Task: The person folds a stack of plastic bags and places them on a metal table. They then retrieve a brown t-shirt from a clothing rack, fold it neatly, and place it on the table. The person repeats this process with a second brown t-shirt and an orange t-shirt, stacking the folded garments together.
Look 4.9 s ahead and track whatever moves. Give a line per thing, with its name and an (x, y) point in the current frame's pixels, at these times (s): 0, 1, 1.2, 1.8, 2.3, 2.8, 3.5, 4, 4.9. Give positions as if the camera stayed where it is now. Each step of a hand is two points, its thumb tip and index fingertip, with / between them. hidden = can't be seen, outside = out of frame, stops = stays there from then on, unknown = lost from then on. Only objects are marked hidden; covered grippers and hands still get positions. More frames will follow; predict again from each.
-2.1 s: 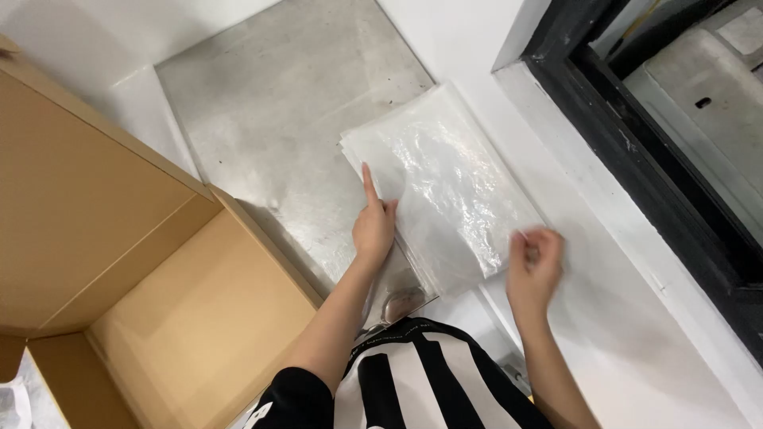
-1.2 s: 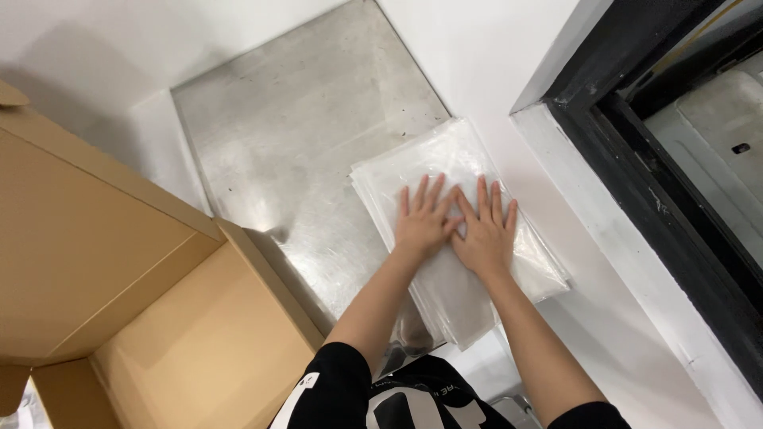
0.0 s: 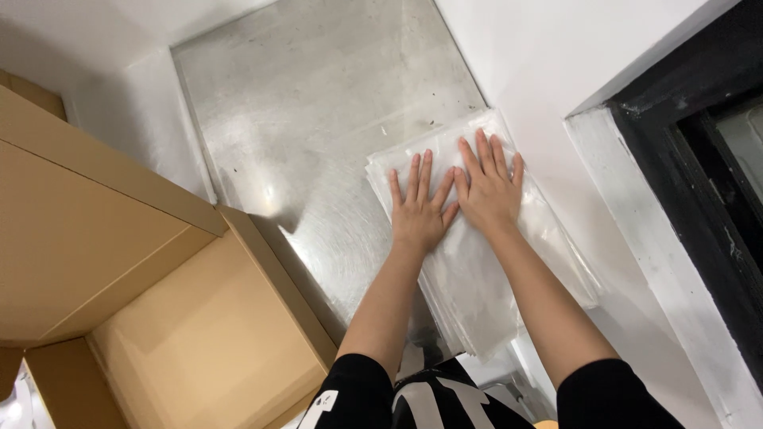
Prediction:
left hand: (461, 202)/(454, 169) (501, 272)/(512, 244) (474, 254)/(484, 222) (534, 254)/(557, 231) (506, 204)/(510, 170) (511, 186)/(502, 145) (410, 220)/(366, 201) (433, 259)/(395, 237) (422, 255)/(397, 232)
right hand: (457, 171)/(461, 142) (496, 275)/(526, 253) (492, 270)/(522, 250) (487, 266)/(522, 247) (485, 264)/(519, 243) (486, 263)/(518, 241) (483, 267)/(512, 243) (540, 306)/(569, 296) (568, 312)/(591, 300)

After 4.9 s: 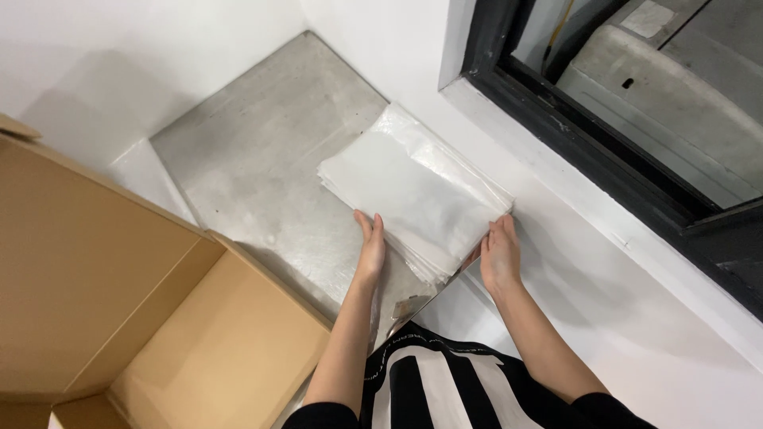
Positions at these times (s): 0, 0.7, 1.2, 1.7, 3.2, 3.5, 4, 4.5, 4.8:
stack of clear plastic bags: (415, 193) (414, 197) (408, 222) stops
brown cardboard mailer box: (155, 312) (155, 312) (181, 316) (178, 306) (236, 352) (247, 361) (245, 378) (172, 347) (175, 334)
left hand: (375, 214)/(355, 213) (391, 230)/(369, 218) outside outside outside outside outside outside outside
right hand: (491, 216)/(511, 210) (450, 254)/(471, 227) (278, 239)/(260, 227) (147, 239)/(139, 197) (291, 362)/(312, 326) (311, 392)/(338, 361) (381, 353)/(345, 356) (209, 395)/(229, 360) (198, 393)/(205, 338)

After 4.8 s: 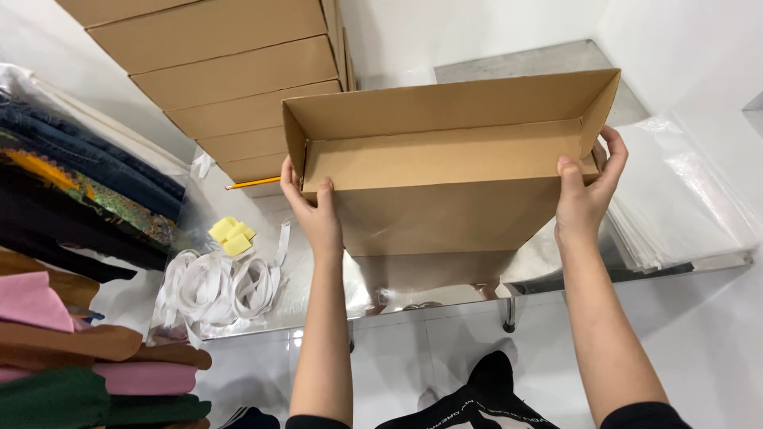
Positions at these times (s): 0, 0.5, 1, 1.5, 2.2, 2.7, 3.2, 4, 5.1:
brown cardboard mailer box: (447, 173) (441, 167) (441, 167) (447, 166) (445, 172) (449, 178) (441, 179) (456, 230) (429, 248)
left hand: (323, 182)/(289, 159) (320, 178)/(299, 149) (318, 182)/(302, 153) (317, 181)/(299, 149) (322, 188)/(291, 149) (309, 190)/(300, 144) (289, 191)/(302, 149) (246, 275)/(266, 234) (341, 286)/(334, 269)
right hand: (568, 163)/(600, 129) (566, 148)/(581, 105) (583, 150)/(580, 124) (600, 147)/(594, 112) (585, 160)/(599, 116) (610, 173)/(592, 123) (609, 168)/(587, 128) (621, 206)/(615, 160) (492, 292)/(492, 286)

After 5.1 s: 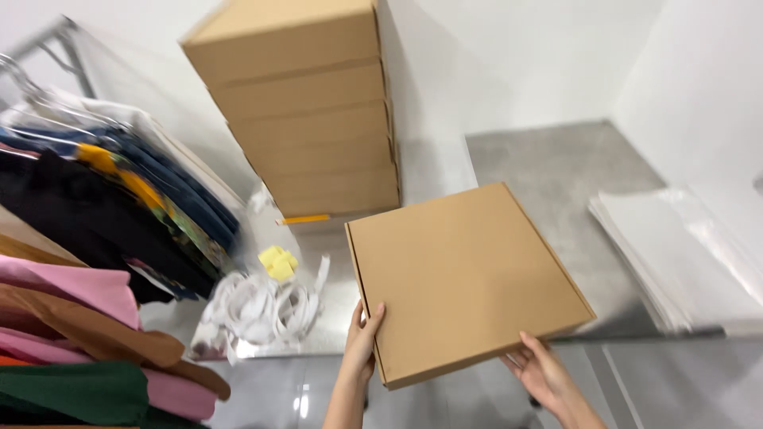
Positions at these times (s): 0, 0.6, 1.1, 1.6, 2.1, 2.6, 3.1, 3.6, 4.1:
stack of clear plastic bags: (685, 260) (685, 260) (685, 260) (685, 260) (685, 260) (685, 260) (685, 260) (729, 220) (742, 206)
brown cardboard mailer box: (463, 280) (360, 69) (279, 2) outside outside outside hidden hidden hidden
left hand: (381, 306)/(373, 294) (235, 198)/(235, 192) (296, 92)/(243, 37) (295, 83)/(286, 12) (310, 100)/(288, 43) (442, 295)/(442, 278) (535, 324)/(533, 305) (634, 271)/(612, 268) (677, 259)/(630, 265)
right hand: (520, 335)/(520, 330) (424, 99)/(437, 121) outside/(358, 45) (365, 47)/(369, 6) (398, 73)/(402, 32) (543, 318)/(546, 300) (657, 332)/(656, 326) outside (756, 298)/(740, 311)

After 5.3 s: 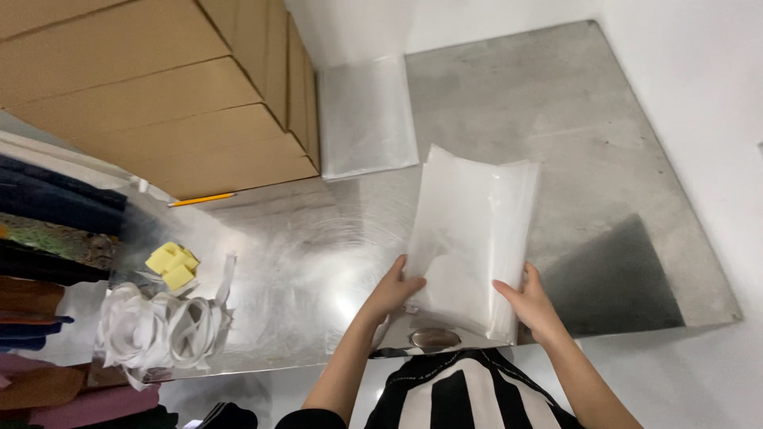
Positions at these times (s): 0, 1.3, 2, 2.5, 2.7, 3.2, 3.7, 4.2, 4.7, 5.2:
stack of clear plastic bags: (472, 244) (362, 114) stops
brown t-shirt: (42, 387) (42, 387) (42, 387) (42, 387) (42, 387) (42, 387) (42, 387) (42, 387) (42, 387) outside
left hand: (435, 278)/(411, 255) (344, 183)/(350, 185) (371, 258)/(371, 239) (375, 283)/(372, 261) (382, 309)/(368, 288) (400, 330)/(383, 307) (304, 398)/(291, 379) outside outside outside
right hand: (493, 278)/(523, 262) (409, 215)/(405, 203) (428, 243)/(422, 229) (437, 275)/(433, 258) (436, 281)/(430, 262) (452, 304)/(441, 282) (308, 384)/(292, 362) outside outside outside

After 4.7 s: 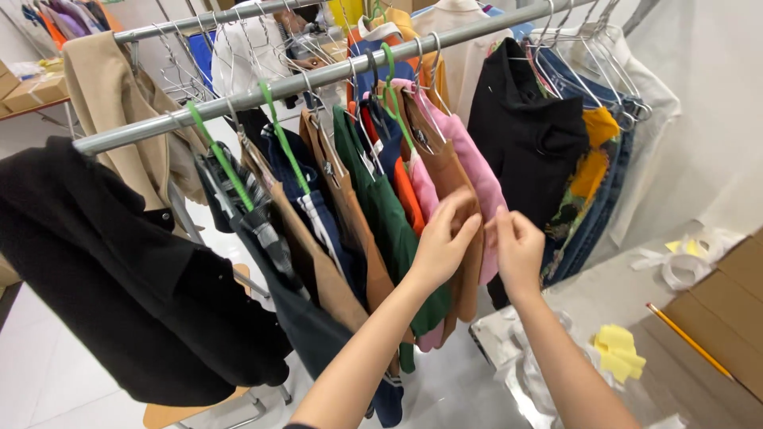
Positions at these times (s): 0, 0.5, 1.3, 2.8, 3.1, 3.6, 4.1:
brown t-shirt: (451, 197) (443, 226) (413, 244) (408, 333) (417, 331) (433, 351) outside
left hand: (478, 216)/(475, 189) (459, 178)/(444, 138) (411, 226)/(408, 224) (399, 259)/(403, 257) (411, 273)/(411, 267) (414, 322)/(412, 313) outside/(455, 415)
right hand: (500, 208)/(486, 227) (450, 150)/(449, 134) (398, 157)/(395, 160) (417, 251)/(416, 243) (408, 287)/(418, 278) (440, 334)/(437, 323) outside

